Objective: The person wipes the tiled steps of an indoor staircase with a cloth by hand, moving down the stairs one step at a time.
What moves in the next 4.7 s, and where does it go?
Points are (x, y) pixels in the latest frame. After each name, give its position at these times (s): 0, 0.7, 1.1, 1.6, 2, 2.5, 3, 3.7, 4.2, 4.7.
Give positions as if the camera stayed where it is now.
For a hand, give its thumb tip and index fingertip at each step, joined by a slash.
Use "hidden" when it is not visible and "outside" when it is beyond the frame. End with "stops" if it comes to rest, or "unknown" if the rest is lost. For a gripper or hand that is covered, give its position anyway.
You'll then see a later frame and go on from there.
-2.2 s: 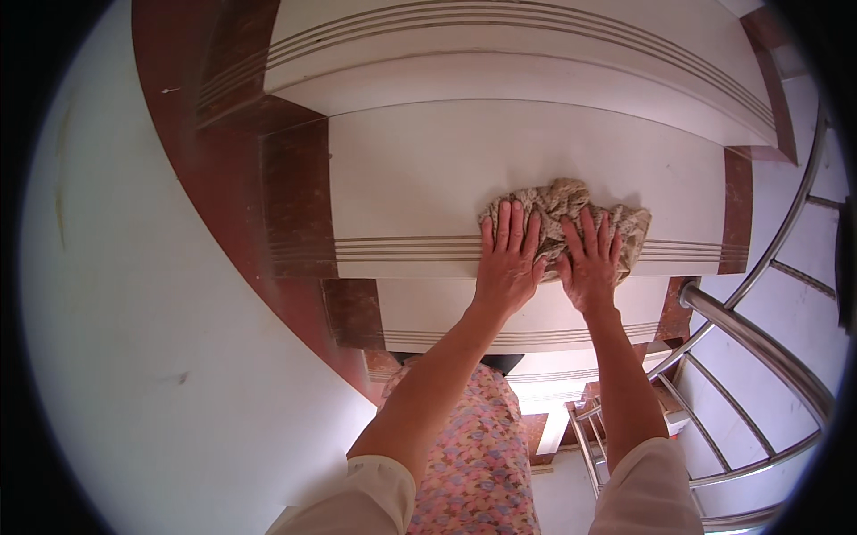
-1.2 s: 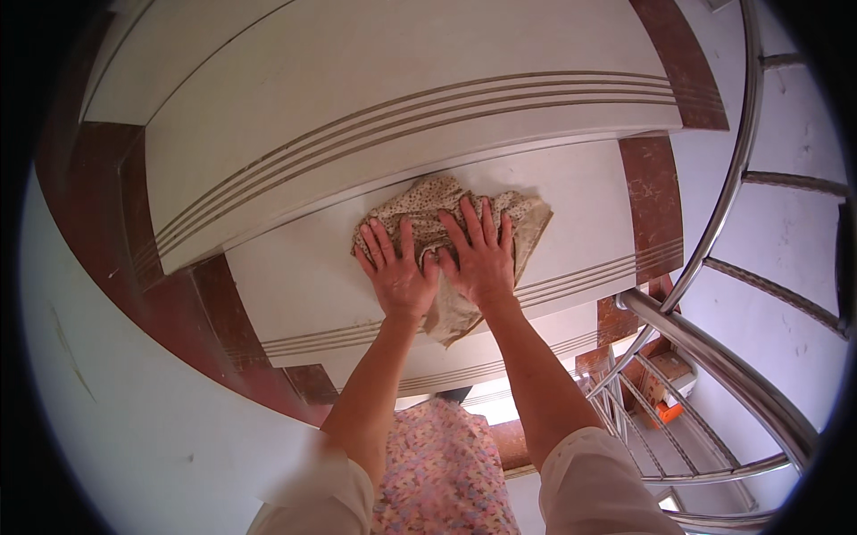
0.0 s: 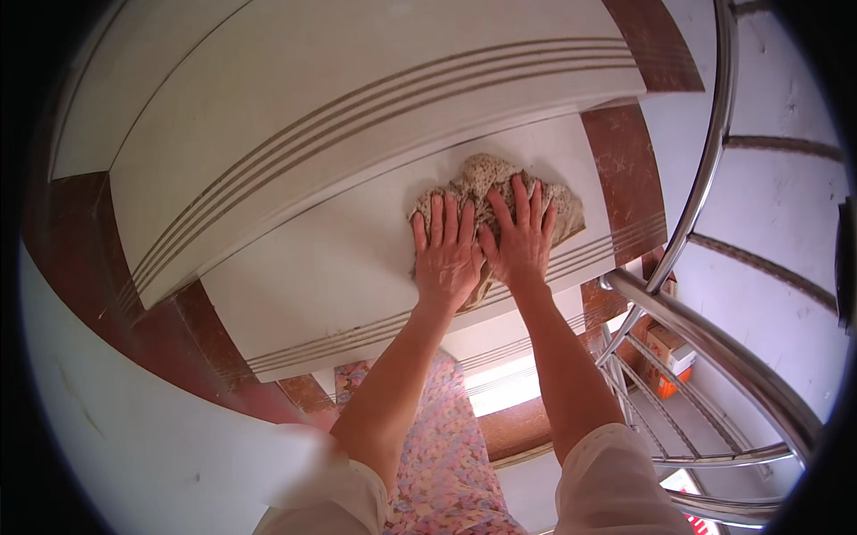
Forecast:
brown patterned cloth: (493, 221) (497, 225) (526, 180) (558, 219) (607, 165) (611, 165) (562, 239) (482, 248) (487, 246) (404, 269)
left hand: (479, 239)/(468, 201) (474, 257)/(462, 216) (513, 193)/(497, 152) (545, 244)/(548, 209) (596, 179)/(597, 140) (604, 195)/(612, 160) (537, 276)/(545, 244) (469, 295)/(456, 260) (481, 290)/(476, 255) (391, 308)/(385, 272)
right hand: (484, 225)/(494, 186) (477, 237)/(487, 201) (514, 179)/(522, 139) (553, 223)/(569, 190) (601, 158)/(609, 125) (617, 173)/(635, 147) (556, 246)/(581, 215) (480, 264)/(481, 224) (497, 260)/(496, 221) (404, 280)/(406, 242)

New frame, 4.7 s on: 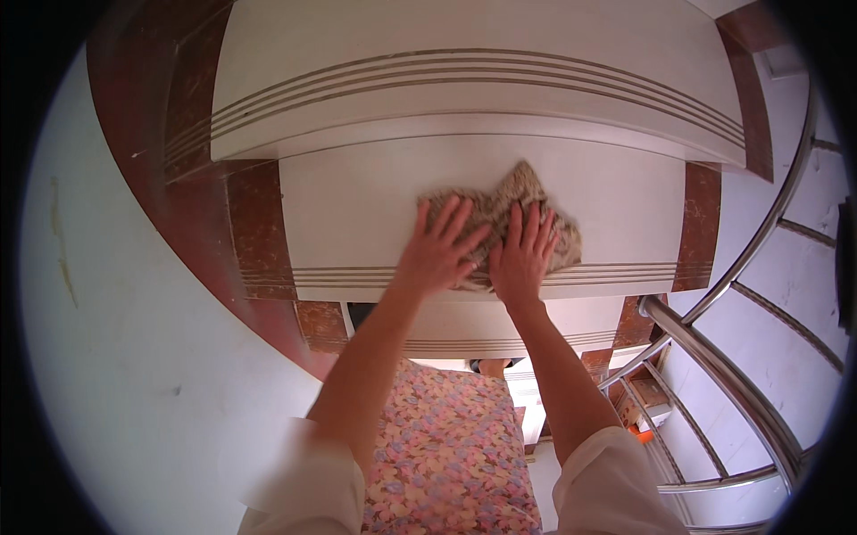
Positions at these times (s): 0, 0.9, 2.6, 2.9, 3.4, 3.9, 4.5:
brown patterned cloth: (503, 227) (422, 204) (388, 217) (334, 190) (293, 257) (480, 261) (576, 194)
left hand: (473, 261)/(484, 224) (393, 246)/(402, 204) (369, 263)/(373, 227) (323, 229)/(316, 191) (302, 287)/(285, 265) (485, 308)/(479, 283) (352, 424)/(338, 422)
right hand: (499, 238)/(518, 203) (420, 224)/(421, 185) (388, 255)/(380, 218) (344, 224)/(325, 189) (320, 284)/(297, 268) (508, 296)/(491, 289) (521, 384)/(518, 378)

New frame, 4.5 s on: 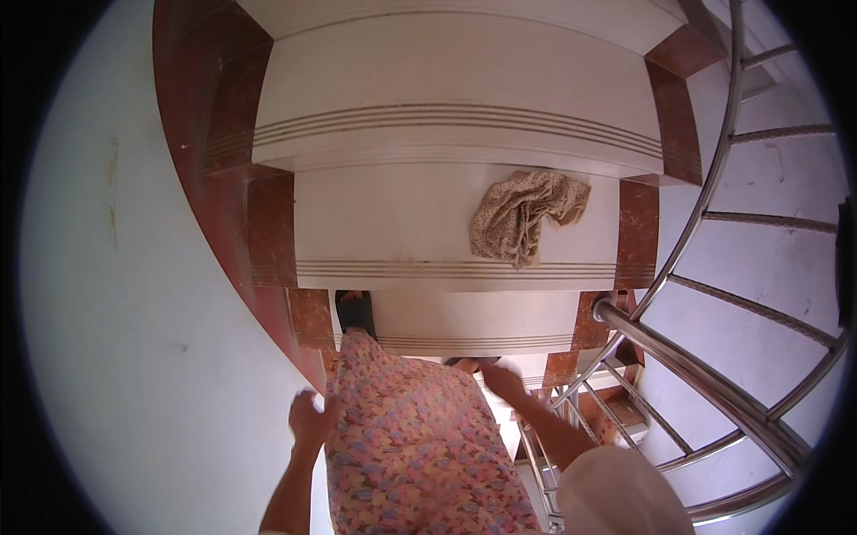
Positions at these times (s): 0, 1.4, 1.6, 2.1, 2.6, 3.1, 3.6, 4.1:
brown patterned cloth: (525, 214) (525, 214) (525, 214) (505, 225) (536, 148) (499, 86) (559, 107) (566, 136)
right hand: (488, 376)/(486, 372) (486, 413)/(481, 410) (521, 323)/(517, 318) (454, 250)/(470, 231) (596, 139)/(592, 119) (529, 94)/(548, 70) (571, 101)/(594, 92) (583, 135)/(609, 128)

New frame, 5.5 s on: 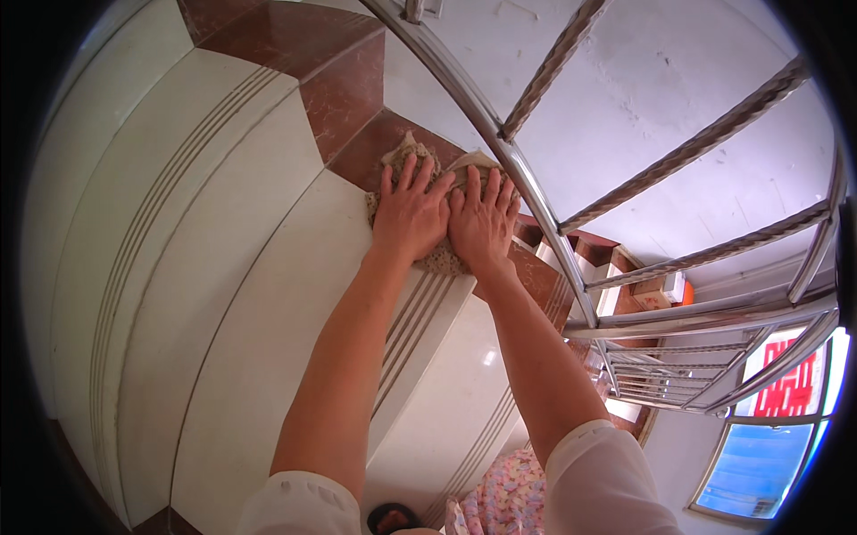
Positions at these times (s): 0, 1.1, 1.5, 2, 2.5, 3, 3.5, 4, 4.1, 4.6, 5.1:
brown patterned cloth: (435, 201) (416, 167) (402, 160) (370, 219) (364, 237) (344, 260) (290, 371) (350, 285) (334, 282) (223, 424) (264, 437)
left hand: (442, 199)/(448, 173) (417, 152)/(421, 126) (404, 162)/(402, 131) (375, 216)/(367, 176) (365, 229)/(355, 191) (357, 242)/(345, 200) (330, 329)/(297, 295) (389, 265)/(378, 223) (372, 262)/(362, 220) (294, 381)/(261, 352) (368, 387)/(328, 353)
right hand: (458, 193)/(478, 167) (416, 154)/(434, 135) (406, 167)/(419, 145) (374, 225)/(390, 193) (369, 236)/(382, 203) (354, 251)/(366, 215) (328, 348)/(328, 307) (390, 271)/(399, 235) (371, 270)/(383, 233) (283, 393)/(273, 353) (360, 397)/(341, 359)

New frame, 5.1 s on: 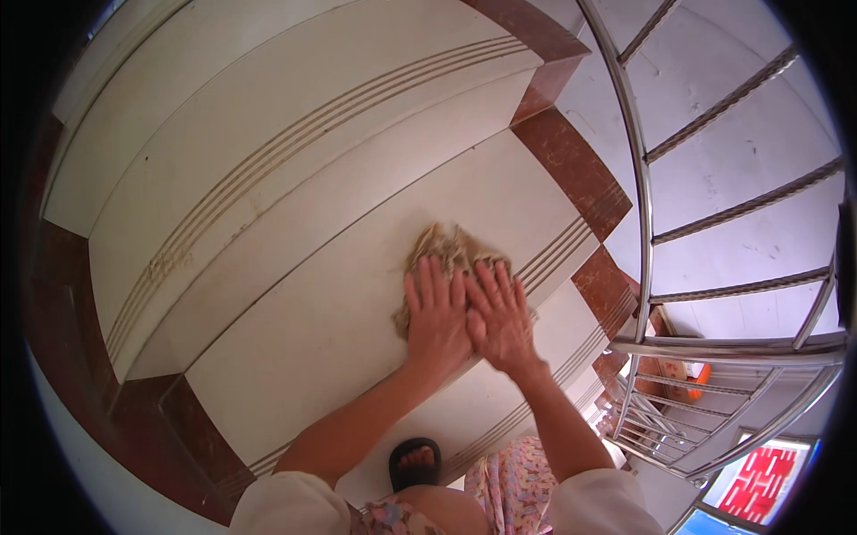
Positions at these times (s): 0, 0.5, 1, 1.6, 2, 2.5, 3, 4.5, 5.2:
brown patterned cloth: (458, 284) (420, 320) (398, 314) (330, 311) (349, 365) (352, 292) (315, 394) (333, 412) (260, 368)
left hand: (475, 310)/(454, 269) (429, 357)/(415, 314) (405, 334)/(398, 292) (333, 331)/(313, 294) (365, 394)/(344, 361) (343, 306)/(332, 270) (331, 414)/(299, 390) (353, 438)/(319, 415) (262, 378)/(238, 344)
right hand: (470, 313)/(468, 276) (425, 355)/(428, 315) (403, 339)/(410, 296) (327, 332)/(326, 289) (361, 398)/(352, 358) (337, 306)/(346, 265) (326, 430)/(312, 393) (346, 448)/(333, 411) (284, 415)/(261, 379)

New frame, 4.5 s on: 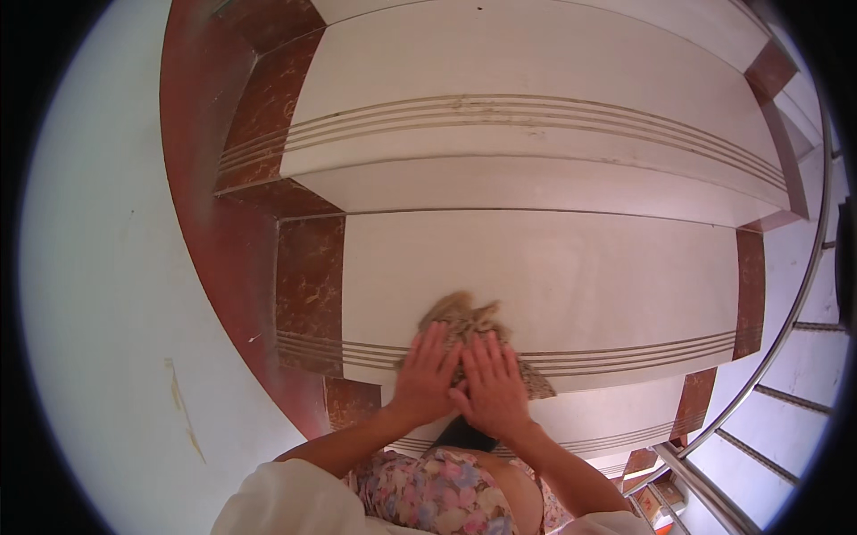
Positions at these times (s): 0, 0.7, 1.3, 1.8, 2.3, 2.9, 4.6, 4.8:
brown patterned cloth: (469, 345) (434, 262) (355, 310) (328, 310) (334, 311) (417, 288) (590, 326) (656, 325)
left hand: (463, 378)/(455, 339) (423, 271)/(424, 226) (349, 327)/(324, 295) (313, 317)/(288, 291) (324, 303)/(295, 277) (420, 293)/(426, 260) (579, 350)/(592, 314) (648, 342)/(665, 310)
right hand: (454, 384)/(470, 344) (424, 319)/(433, 274) (377, 362)/(363, 327) (368, 350)/(349, 325) (374, 359)/(360, 332) (432, 356)/(422, 330) (584, 354)/(608, 328) (655, 348)/(676, 327)

